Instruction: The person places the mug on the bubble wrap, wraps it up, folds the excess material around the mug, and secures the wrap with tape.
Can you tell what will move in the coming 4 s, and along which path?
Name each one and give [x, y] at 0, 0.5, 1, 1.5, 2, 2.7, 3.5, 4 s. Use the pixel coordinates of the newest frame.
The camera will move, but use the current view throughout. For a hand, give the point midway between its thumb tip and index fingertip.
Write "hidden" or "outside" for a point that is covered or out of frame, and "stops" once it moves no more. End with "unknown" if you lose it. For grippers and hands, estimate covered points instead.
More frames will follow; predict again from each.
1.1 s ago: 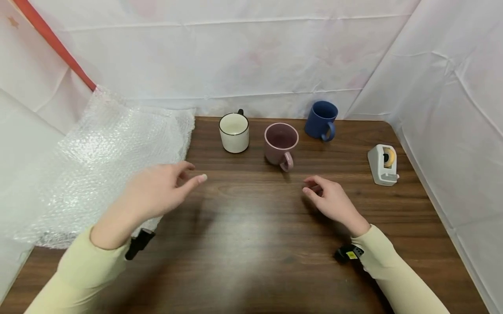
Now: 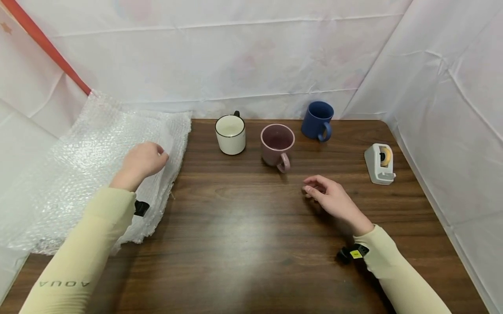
bubble wrap sheet: [102, 172] [105, 168] [110, 151] [178, 156] [230, 178] [252, 203] [268, 217] [277, 222]
left hand: [156, 154] [141, 141] [153, 132] [210, 179] [242, 237] [245, 244] [212, 211] [215, 216]
right hand: [298, 186] [300, 186] [302, 183] [306, 181] [308, 175] [311, 198] [333, 207] [346, 184]

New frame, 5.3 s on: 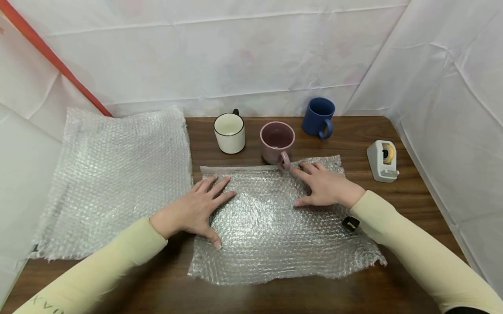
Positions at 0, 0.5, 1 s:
right hand: [286, 185] [283, 164] [271, 159]

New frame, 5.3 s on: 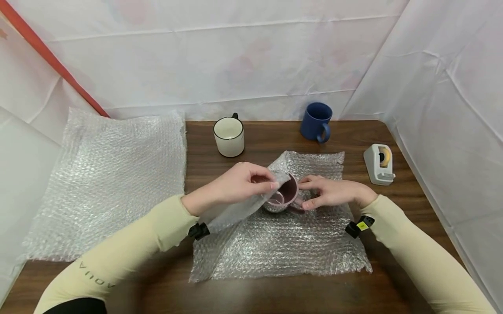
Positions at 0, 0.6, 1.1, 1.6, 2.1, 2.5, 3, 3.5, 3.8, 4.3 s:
bubble wrap sheet: [283, 218] [285, 219] [287, 219] [287, 219] [286, 219] [275, 214] stops
left hand: [270, 188] [262, 203] [262, 205] [264, 206] [269, 204] [270, 204] [270, 188] [271, 205] stops
right hand: [292, 196] [292, 196] [292, 195] [338, 209] [334, 231] [308, 210] [288, 186] [290, 181] [332, 166] [316, 159]

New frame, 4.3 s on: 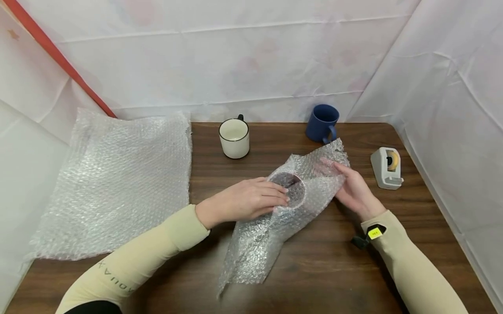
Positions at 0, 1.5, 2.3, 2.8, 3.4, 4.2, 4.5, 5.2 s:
bubble wrap sheet: [281, 213] [269, 218] [266, 218] [264, 218] [282, 200] [288, 199] stops
left hand: [274, 208] [271, 200] [220, 262] [222, 237] [260, 191] [271, 180] [272, 176] [282, 207]
right hand: [322, 161] [280, 200] [277, 206] [277, 205] [280, 203] [291, 174] stops

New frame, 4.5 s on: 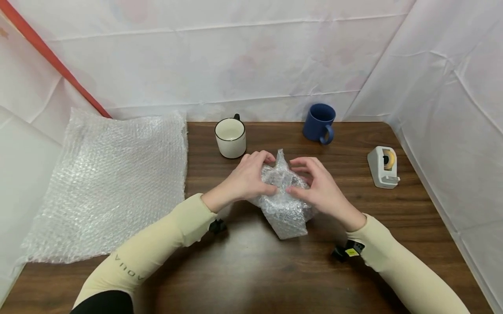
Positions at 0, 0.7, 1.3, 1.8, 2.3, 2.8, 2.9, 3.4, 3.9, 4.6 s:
strip of clear tape: hidden hidden hidden hidden hidden [403, 173] [397, 177] [389, 187] [355, 189] [303, 183]
left hand: [268, 175] [279, 207] [278, 213] stops
right hand: [283, 175] [285, 175] [373, 156] [389, 168] [387, 173] [407, 172] [400, 179] [380, 194] [351, 189] [299, 184]

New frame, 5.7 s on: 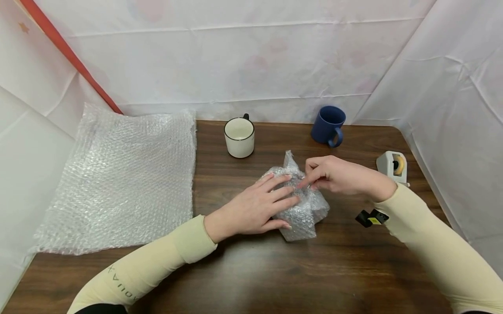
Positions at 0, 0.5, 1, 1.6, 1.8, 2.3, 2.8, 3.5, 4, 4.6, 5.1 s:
bubble wrap sheet: [300, 200] [300, 200] [300, 200] [301, 201] [301, 202] [301, 199] [301, 199] [301, 199] [299, 199] [287, 196] [283, 193]
left hand: [288, 213] [288, 213] [289, 213] [289, 212] [291, 212] [291, 213] [289, 213] [289, 213] [287, 213] [252, 189] [183, 180]
right hand: [298, 188] [296, 183] [291, 182] [291, 179] [293, 177] [297, 182] [295, 184] [300, 183] [298, 181] [290, 209] [288, 205]

